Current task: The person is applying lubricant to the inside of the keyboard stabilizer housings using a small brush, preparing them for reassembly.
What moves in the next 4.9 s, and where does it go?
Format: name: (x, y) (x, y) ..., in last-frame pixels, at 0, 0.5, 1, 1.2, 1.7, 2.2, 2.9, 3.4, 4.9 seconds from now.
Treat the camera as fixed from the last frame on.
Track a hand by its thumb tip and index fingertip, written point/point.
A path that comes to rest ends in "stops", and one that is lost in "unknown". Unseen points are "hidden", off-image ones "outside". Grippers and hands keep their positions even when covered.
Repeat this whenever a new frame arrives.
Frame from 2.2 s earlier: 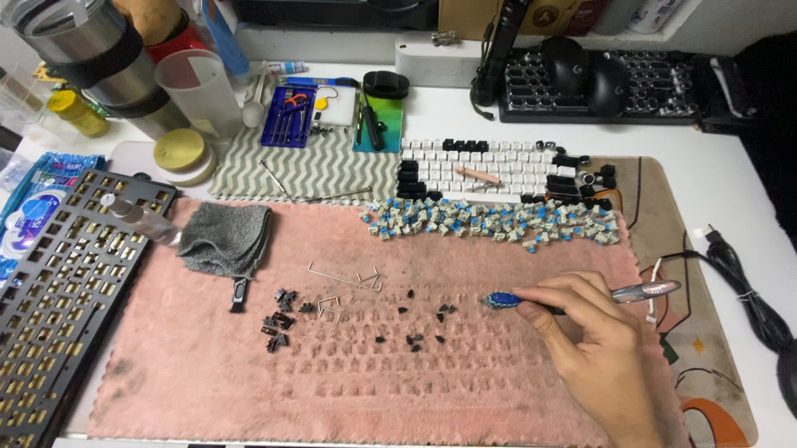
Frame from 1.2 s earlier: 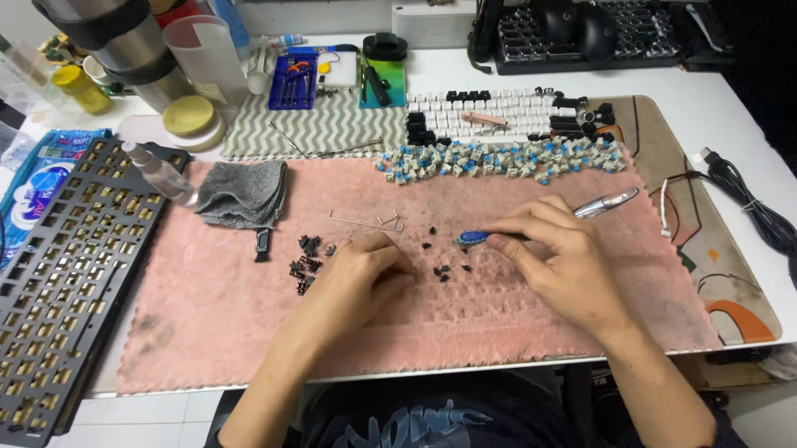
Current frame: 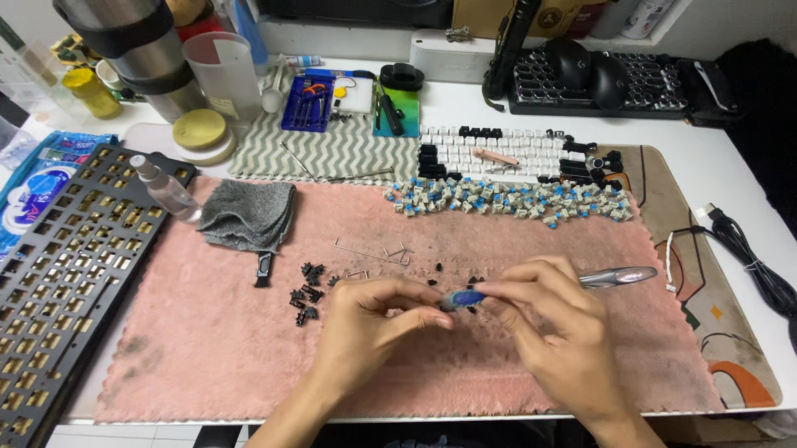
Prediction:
blue and silver toothbrush: (550, 286) (558, 289) (554, 288) (570, 289) (548, 296) (574, 285) (576, 292) (587, 284) (622, 270)
small black stabilizer stem: (445, 306) (446, 310) (447, 304) (447, 302) (445, 299) (443, 295) (452, 305) hidden (348, 317)
left hand: (447, 320)/(441, 308) (445, 323)/(440, 307) (448, 325)/(447, 310) (450, 317)/(447, 301) (450, 315)/(450, 300) (445, 311)/(444, 289) (450, 316)/(456, 295) (427, 300)/(441, 286) (392, 248)/(408, 236)
right hand: (484, 301)/(477, 289) (503, 298)/(475, 294) (497, 307)/(475, 298) (494, 296)/(486, 284) (485, 303)/(475, 290) (496, 293)/(493, 278) (501, 296)/(491, 285) (512, 295)/(500, 278) (536, 270)/(532, 260)

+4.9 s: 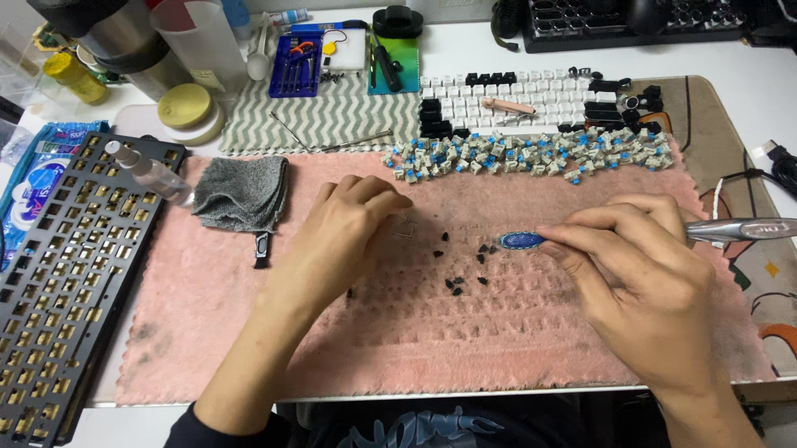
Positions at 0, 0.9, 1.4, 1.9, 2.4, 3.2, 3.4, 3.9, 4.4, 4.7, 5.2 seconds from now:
blue and silver toothbrush: (654, 233) (605, 254) (582, 260) (576, 264) (594, 257) (602, 258) (615, 256) (614, 265) (603, 261) (596, 265) (619, 263)
small black stabilizer stem: (437, 254) (459, 283) (453, 289) (453, 293) (456, 294) (456, 294) (457, 291) (457, 302) (458, 296) (457, 289) hidden
left hand: (392, 221)/(408, 206) (453, 298)/(466, 276) (451, 297)/(466, 279) (449, 294)/(458, 288) (458, 310)/(451, 294) (451, 307)/(443, 293) (451, 303)/(449, 293) (450, 305)/(464, 303) (450, 297)/(456, 293) (450, 296)/(453, 287) (415, 290)/(415, 278)
right hand: (550, 237)/(545, 226) (515, 271)/(504, 259) (505, 288)/(492, 272) (501, 287)/(487, 272) (514, 282)/(498, 272) (531, 280)/(499, 273) (525, 277)/(507, 268) (524, 287)/(505, 281) (524, 287)/(502, 277) (519, 289)/(495, 283) (532, 285)/(514, 276)

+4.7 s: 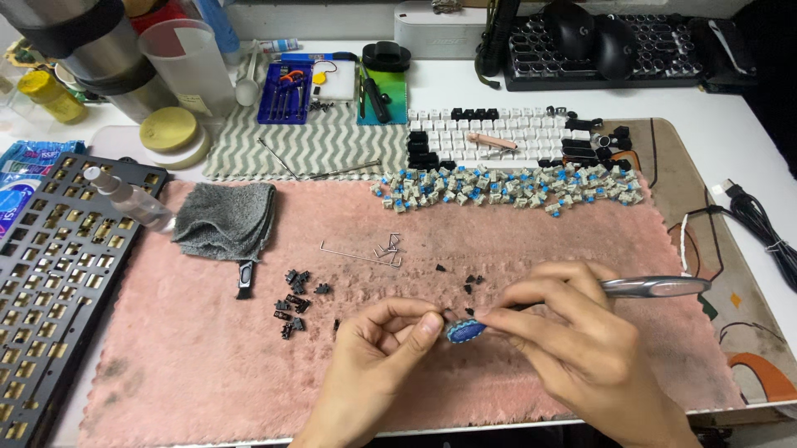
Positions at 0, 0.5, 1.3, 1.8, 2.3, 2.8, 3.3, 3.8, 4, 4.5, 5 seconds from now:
blue and silver toothbrush: (579, 299) (599, 296) (614, 275) (621, 278) (603, 293) (584, 295) (595, 288) (593, 285) (592, 285) (599, 288) (603, 286)
small black stabilizer stem: (445, 319) hidden hidden hidden hidden (343, 321) stops
small black stabilizer stem: hidden (435, 314) (435, 314) (443, 317) (451, 320) (452, 329) stops
left hand: (437, 326)/(440, 316) (404, 321)/(404, 309) (374, 315)/(385, 293) (438, 323)/(427, 319) (443, 331)/(455, 314) (449, 342)/(459, 327) (458, 340)/(467, 317) (452, 347)/(439, 306) (449, 346)/(430, 317) (446, 345)/(408, 294) (447, 345)/(405, 300)
right hand: (507, 321)/(483, 315) (518, 317)/(501, 308) (538, 286)/(524, 282) (557, 284)/(527, 285) (516, 307)/(501, 302) (504, 324)/(489, 315) (515, 314)/(498, 310) (517, 315)/(500, 309) (515, 315)/(500, 308) (515, 314)/(501, 306) (522, 311)/(502, 304)

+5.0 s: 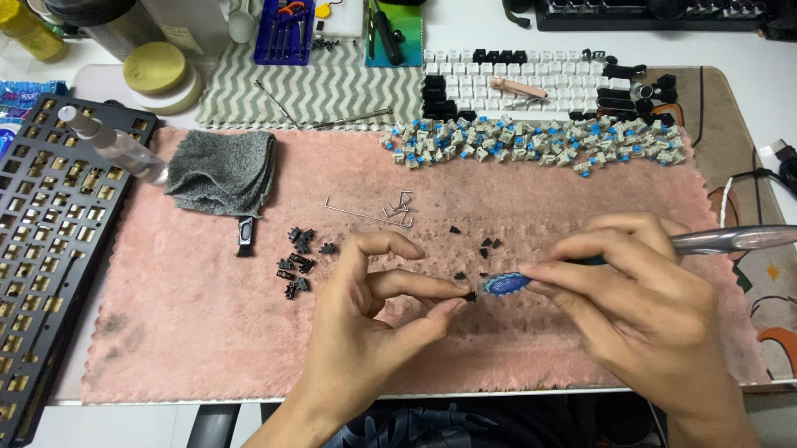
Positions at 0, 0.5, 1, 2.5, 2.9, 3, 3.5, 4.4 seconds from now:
blue and silver toothbrush: (645, 253) (638, 243) (646, 238) (628, 263) (620, 267) (615, 264) (632, 264) (608, 256)
small black stabilizer stem: (471, 296) (354, 268) hidden hidden hidden hidden hidden hidden
small black stabilizer stem: (456, 285) (456, 285) (456, 285) (472, 300) (468, 292) (469, 292) (471, 292) (467, 282)
left hand: (461, 312)/(416, 263) (347, 279)/(356, 266) (420, 302)/(419, 285) (472, 318)/(477, 287) (470, 309)/(475, 291) (469, 312)/(474, 290) (470, 309)/(474, 280) (468, 288)/(471, 278)
right hand: (546, 277)/(525, 270) (545, 264)/(529, 255) (546, 255)/(544, 245) (533, 289)/(514, 280) (529, 288)/(507, 279) (527, 290)/(506, 280) (533, 284)/(518, 272) (515, 281)/(509, 264)

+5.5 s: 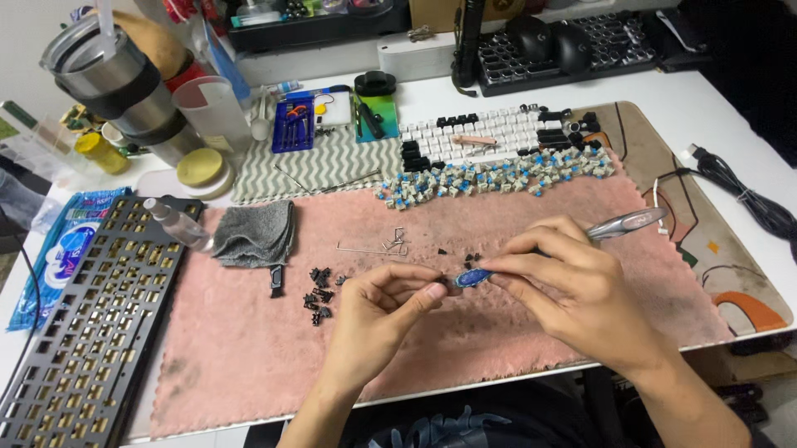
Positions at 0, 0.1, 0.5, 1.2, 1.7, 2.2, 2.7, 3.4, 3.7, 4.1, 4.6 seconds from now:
blue and silver toothbrush: (563, 243) (569, 241) (563, 246) (601, 237) (592, 237) (582, 244) (585, 256) (569, 265) (552, 270) (553, 271) (551, 261)
small black stabilizer stem: (449, 287) (449, 287) (449, 287) (449, 287) (459, 287) (470, 286) (461, 296) (455, 313) (452, 319) (452, 320) hidden
left hand: (441, 294)/(440, 280) (440, 294)/(440, 281) (429, 291)/(431, 279) (382, 298)/(386, 300) (454, 294)/(453, 283) (465, 293)/(467, 288) (466, 305)/(463, 288) (466, 321)/(460, 309) (466, 327)/(464, 321) (467, 326)/(462, 320) (465, 308)/(469, 317)
right hand: (496, 280)/(481, 260) (499, 280)/(483, 259) (500, 281)/(484, 264) (530, 271)/(521, 251) (526, 269)/(515, 252) (517, 277)/(506, 261) (519, 287)/(505, 273) (510, 302)/(493, 288) (499, 309)/(482, 293) (497, 310)/(483, 292) (497, 295)/(481, 280)

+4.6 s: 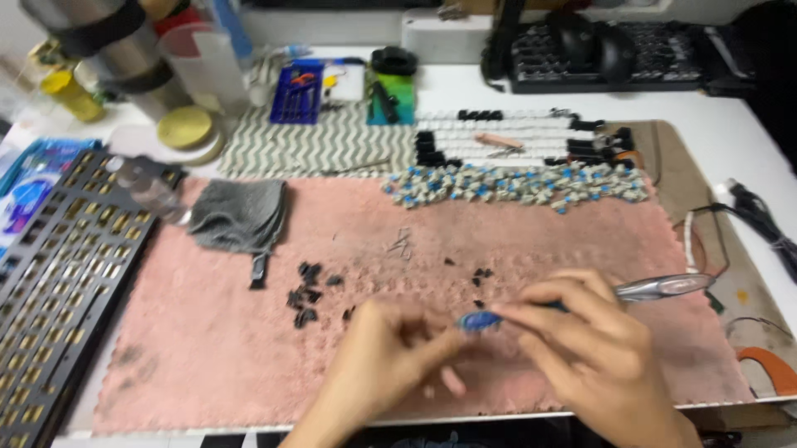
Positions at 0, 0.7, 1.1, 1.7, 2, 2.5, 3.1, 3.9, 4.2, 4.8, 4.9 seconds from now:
blue and silver toothbrush: (585, 299) (568, 294) (550, 289) (554, 300) (578, 285) (598, 286) (584, 294) (592, 294) (598, 292) (614, 285) (617, 283)
small black stabilizer stem: hidden hidden hidden hidden hidden (458, 297) (457, 308) (458, 318) (459, 319) hidden hidden
left hand: (472, 332)/(474, 342) (219, 251)/(254, 282) outside outside outside (450, 306)/(454, 277) (456, 318)/(463, 298) (461, 331)/(451, 315) (463, 336)/(447, 324) (397, 306)/(393, 302) (371, 299)/(368, 296)
right hand: (514, 326)/(499, 307) (513, 310)/(506, 296) (514, 308)/(508, 291) (489, 326)/(478, 312) (508, 311)/(496, 296) (518, 303)/(512, 285) (505, 311)/(498, 297) (509, 313)/(499, 300) (512, 315)/(502, 300) (533, 306)/(514, 293) (532, 301)/(520, 288)

